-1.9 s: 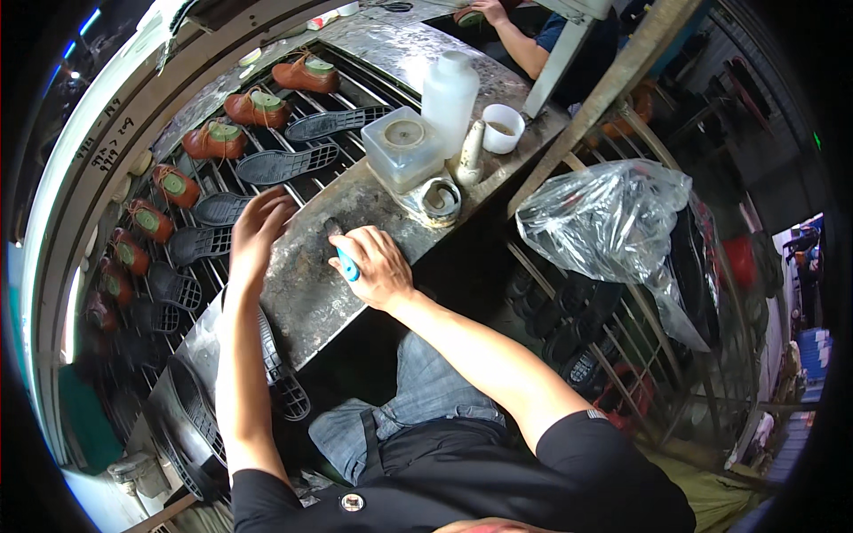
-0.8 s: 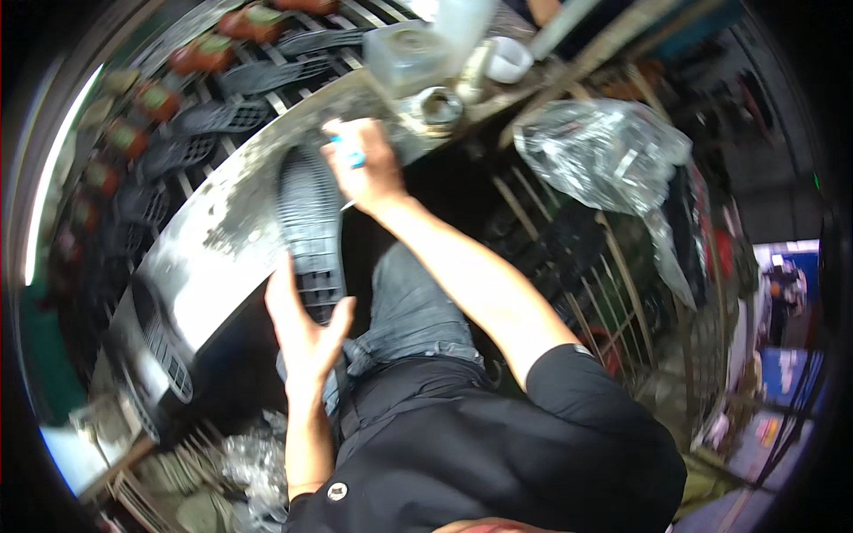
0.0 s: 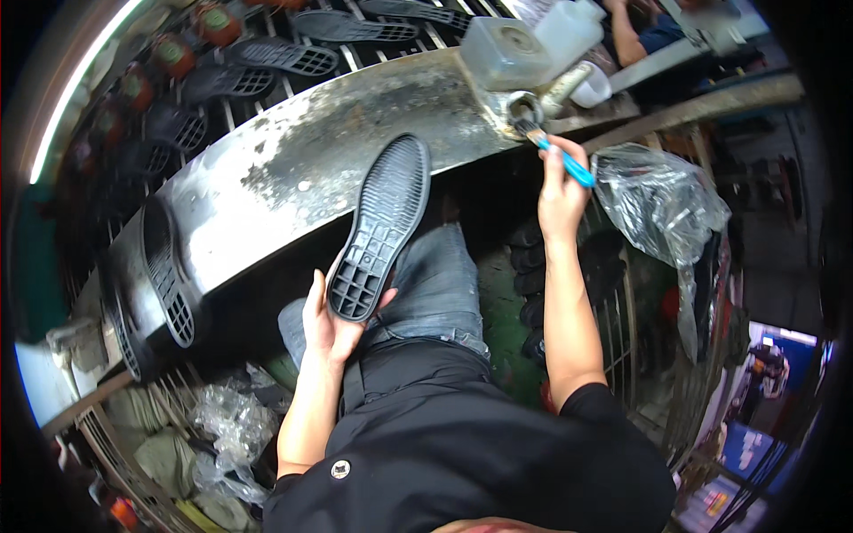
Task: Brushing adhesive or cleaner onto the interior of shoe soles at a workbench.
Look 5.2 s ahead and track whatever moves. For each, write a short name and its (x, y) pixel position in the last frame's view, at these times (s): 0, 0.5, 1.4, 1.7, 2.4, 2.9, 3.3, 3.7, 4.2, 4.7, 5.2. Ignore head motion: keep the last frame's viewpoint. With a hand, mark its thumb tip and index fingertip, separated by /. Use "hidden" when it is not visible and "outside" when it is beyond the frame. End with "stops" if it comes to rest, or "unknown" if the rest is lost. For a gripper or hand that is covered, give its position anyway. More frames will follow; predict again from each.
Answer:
blue-handled brush: (560, 155) (444, 161) (546, 148) (415, 213) (430, 230) (477, 138) (480, 147) (418, 174) (366, 316) (445, 185) (446, 128)
left hand: (316, 271)/(358, 251) (312, 281)/(353, 257) (303, 271)/(337, 240) (301, 271)/(339, 242) (306, 271)/(335, 242) (302, 270)/(338, 240) (299, 270)/(334, 237) (302, 272)/(333, 241) (307, 275)/(341, 250) (303, 275)/(338, 242) (296, 268)/(335, 236)
right hand: (551, 147)/(546, 142) (431, 161)/(433, 151) (542, 138)/(537, 135) (401, 216)/(404, 197) (412, 233)/(415, 233) (464, 132)/(469, 135) (474, 136)/(474, 138) (410, 169)/(407, 164) (357, 329)/(349, 309) (429, 186)/(437, 187) (435, 125)/(438, 122)

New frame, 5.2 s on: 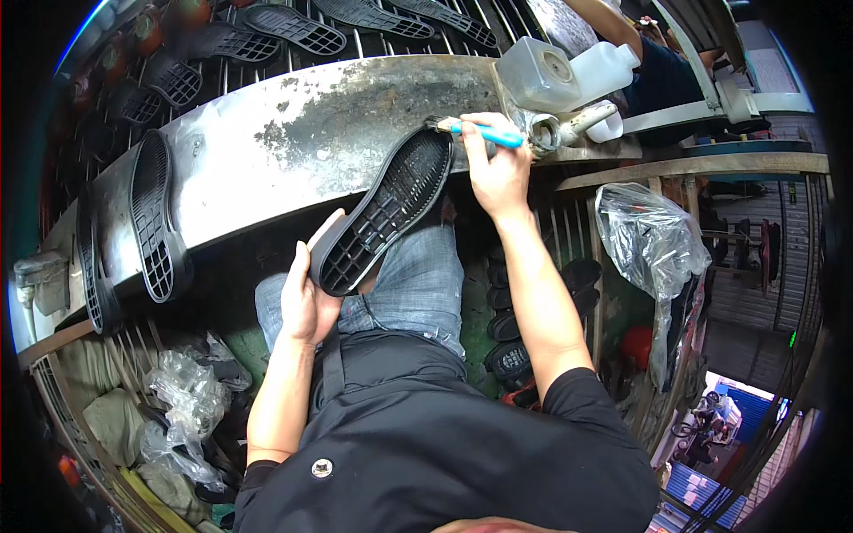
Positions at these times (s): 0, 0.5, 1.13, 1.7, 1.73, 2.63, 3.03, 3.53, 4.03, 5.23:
blue-handled brush: (477, 132) (423, 200) (447, 174) (462, 116) (451, 118) (450, 119) (453, 116) (451, 114) (449, 119) (444, 126)
black rubber shoe sole: (384, 211) (376, 216) (380, 214) (369, 144) (367, 128) (490, 17) stops
black rubber shoe sole: (157, 216) (157, 216) (157, 216) (157, 216) (157, 216) (157, 216) (157, 216) (156, 205) (349, 11) outside
left hand: (297, 238)/(341, 214) (301, 241)/(344, 217) (298, 244)/(346, 219) (312, 191)/(337, 157) (317, 173)/(335, 137) (453, 34)/(441, 18) (160, 197)/(144, 163) (179, 261)/(150, 230) (289, 30)/(302, 23) outside
right hand: (469, 126)/(471, 125) (414, 202)/(414, 190) (436, 169)/(437, 172) (444, 115)/(455, 99) (435, 116)/(447, 98) (434, 117)/(450, 99) (436, 115)/(450, 98) (437, 112)/(447, 96) (432, 115)/(448, 98) (428, 121)/(445, 107)

